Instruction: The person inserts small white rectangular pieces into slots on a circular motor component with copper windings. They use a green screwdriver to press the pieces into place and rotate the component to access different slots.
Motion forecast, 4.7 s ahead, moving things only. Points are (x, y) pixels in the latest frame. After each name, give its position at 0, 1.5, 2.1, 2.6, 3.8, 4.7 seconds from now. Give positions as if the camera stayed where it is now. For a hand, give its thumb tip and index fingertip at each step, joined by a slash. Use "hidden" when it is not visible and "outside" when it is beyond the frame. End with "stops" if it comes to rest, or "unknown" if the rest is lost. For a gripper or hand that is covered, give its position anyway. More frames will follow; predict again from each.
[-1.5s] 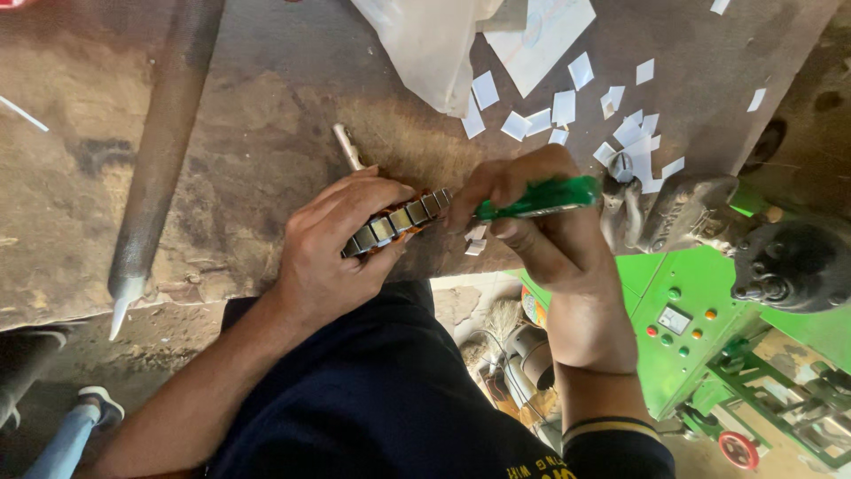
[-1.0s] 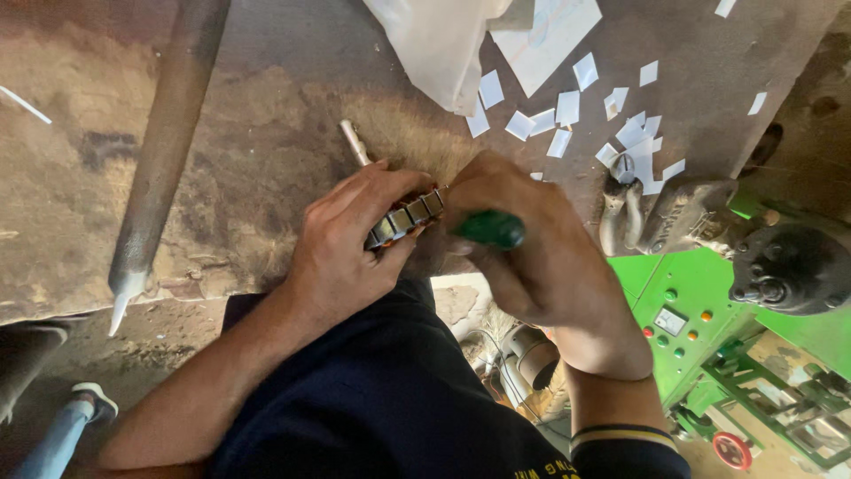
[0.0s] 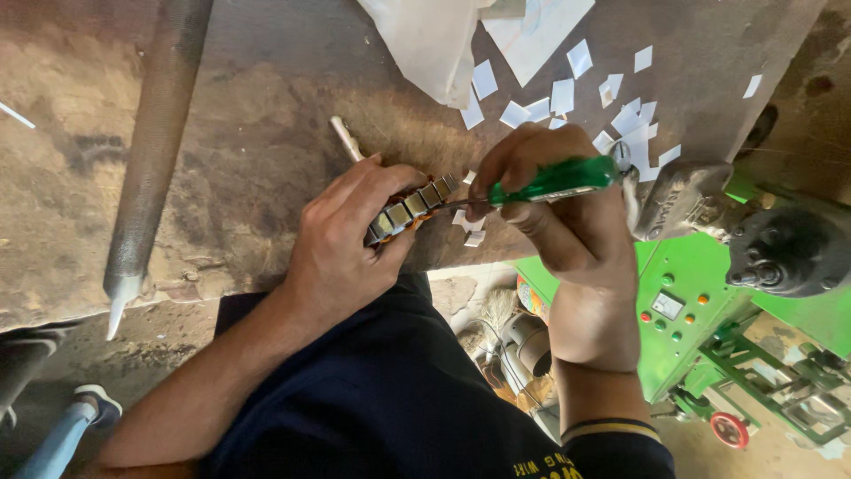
circular motor stator with copper windings: (408, 209) (425, 212) (410, 217) (418, 221) (417, 229) (427, 225)
green screwdriver: (525, 189) (668, 173) (589, 170) (570, 172) stops
small white rectangular piece: hidden (527, 229) (527, 229) (530, 230) (460, 245) hidden
left hand: (416, 219)/(415, 177) (421, 223)/(417, 184) (426, 226)/(408, 198) (427, 233)/(424, 205) (433, 248)/(424, 209) (432, 254)/(425, 206)
right hand: (509, 207)/(517, 188) (602, 157)/(608, 145) (588, 177)/(600, 170) (544, 230)/(551, 229) (467, 235)/(472, 242) (466, 232)/(459, 235)

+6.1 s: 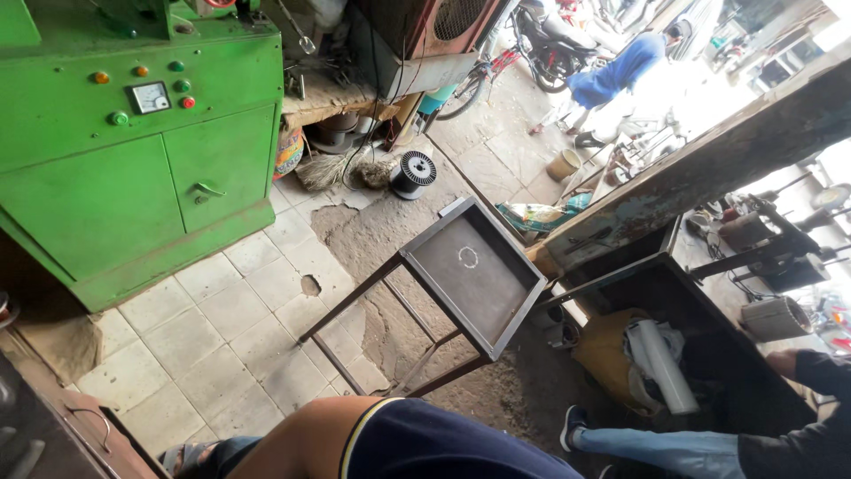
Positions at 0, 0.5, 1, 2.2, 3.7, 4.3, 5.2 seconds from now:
right hand: outside (296, 461)/(260, 442) outside outside outside outside outside

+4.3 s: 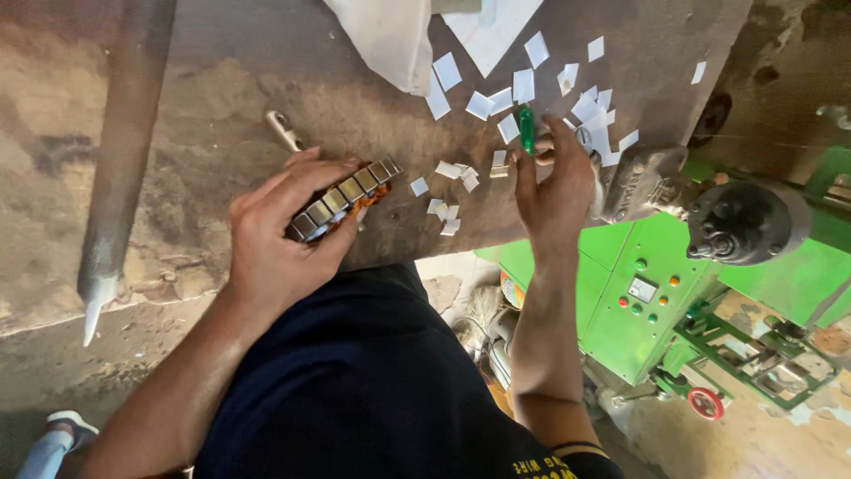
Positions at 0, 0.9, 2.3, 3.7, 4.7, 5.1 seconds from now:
circular motor stator with copper windings: (342, 200) (358, 198) (362, 198) (357, 202) (356, 209) (358, 212)
green screwdriver: (528, 144) (509, 152) (458, 165) (558, 148) (551, 146) (551, 146)
small white rectangular piece: hidden hidden hidden hidden (422, 227) (397, 225)
left hand: (360, 207)/(352, 168) (363, 212)/(364, 173) (385, 205)/(360, 179) (375, 212)/(368, 178) (366, 230)/(359, 202) (366, 233)/(361, 205)
right hand: (524, 148)/(542, 116) (502, 159)/(506, 135) (425, 168)/(450, 143) (538, 147)/(560, 144) (428, 218)/(438, 222) (403, 218)/(415, 227)

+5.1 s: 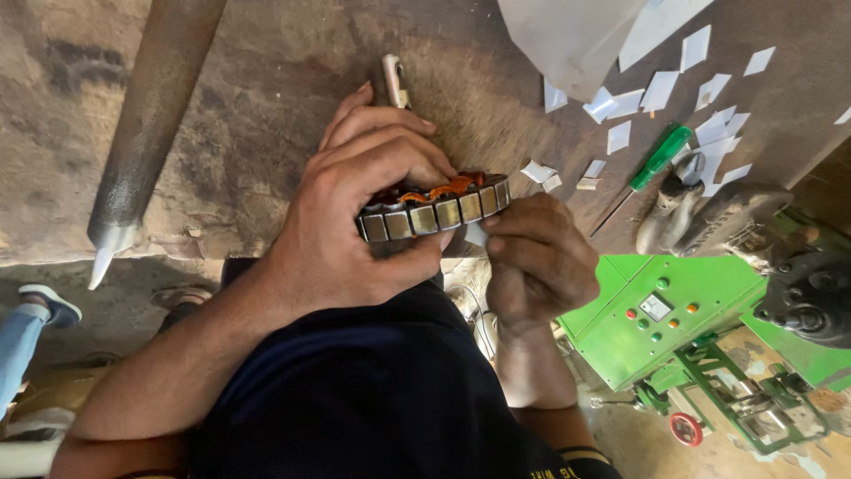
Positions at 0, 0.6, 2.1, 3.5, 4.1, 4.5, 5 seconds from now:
circular motor stator with copper windings: (433, 208) (433, 204) (437, 213) (431, 201) (464, 242) (462, 228) (416, 224)
left hand: (435, 233)/(440, 200) (443, 231)/(433, 200) (441, 238)/(446, 193) (436, 220)/(441, 180) (466, 254)/(479, 206) (460, 235)/(478, 172) (440, 233)/(412, 178)
right hand: (486, 228)/(496, 242) (487, 218)/(490, 227) (484, 224)/(551, 172) (477, 211)/(525, 162) (489, 283)/(523, 268) (511, 268)/(520, 245) (611, 234)/(637, 222)

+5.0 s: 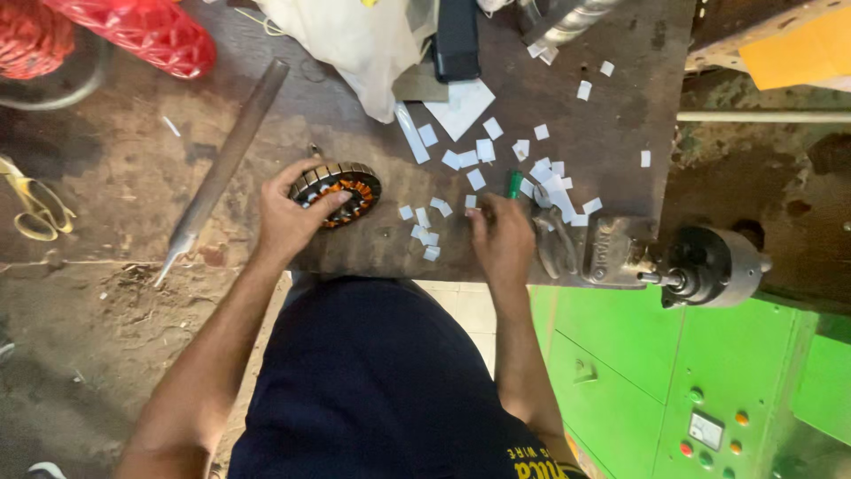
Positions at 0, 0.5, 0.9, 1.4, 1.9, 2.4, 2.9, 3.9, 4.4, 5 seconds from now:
green screwdriver: (512, 197) (528, 205) (513, 202) (436, 168) (409, 158) (405, 158) (412, 155) (423, 158) (410, 149) (410, 149)
small white rectangular piece: (406, 212) (406, 212) (406, 212) (406, 212) (406, 212) (406, 212) (406, 212) (406, 212) (398, 209) (388, 205)
left hand: (349, 198)/(330, 167) (338, 206)/(325, 171) (340, 214)/(340, 190) (338, 214)/(340, 188) (343, 212)/(345, 186) (345, 208)/(346, 182) (341, 210)/(346, 184) (344, 208)/(337, 179) (344, 203)/(335, 178) (341, 200)/(338, 181)
right hand: (472, 212)/(485, 202) (513, 224)/(533, 197) (468, 214)/(480, 198) (389, 181)/(396, 164) (369, 168)/(362, 165) (353, 155)/(357, 156) (375, 161)/(379, 161) (411, 169)/(431, 151) (409, 213)/(403, 200) (376, 188)/(373, 189)

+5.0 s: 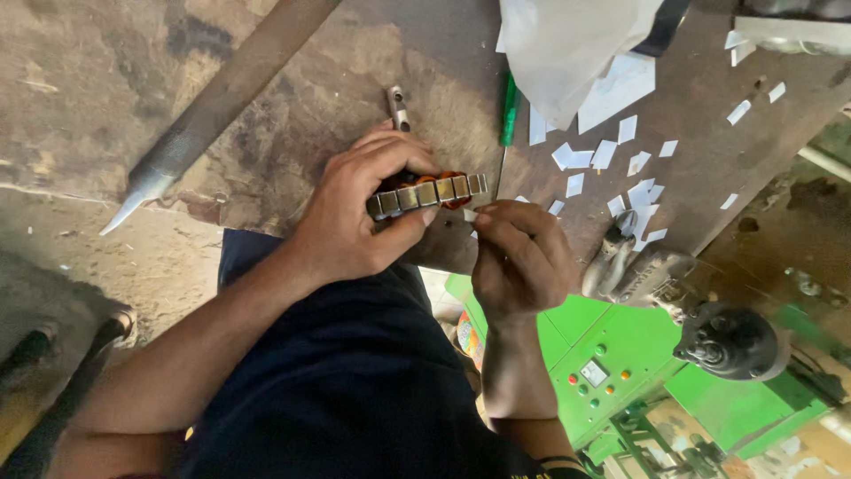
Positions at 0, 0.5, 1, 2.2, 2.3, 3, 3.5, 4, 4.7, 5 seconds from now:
circular motor stator with copper windings: (425, 194) (431, 194) (436, 190) (449, 188) (445, 190) (449, 177) (448, 194) (420, 232) stops
green screwdriver: (507, 133) (507, 133) (507, 133) (507, 133) (507, 133) (507, 133) (507, 133) (470, 168) (531, 207) (511, 214)
left hand: (424, 213)/(428, 182) (430, 214)/(437, 173) (444, 209)/(438, 176) (448, 215)/(441, 181) (449, 217)/(439, 179) (447, 232)/(444, 184) (443, 223)/(441, 177) (424, 242)/(450, 176) (408, 236)/(439, 192) (414, 243)/(441, 197)
right hand: (480, 210)/(485, 220) (483, 209)/(478, 210) (474, 194)/(467, 206) (485, 194)/(481, 201) (472, 209)/(504, 197) (471, 187)/(532, 154) (481, 221)/(518, 184) (475, 182)/(497, 144) (497, 223)/(528, 203) (472, 232)/(503, 213)

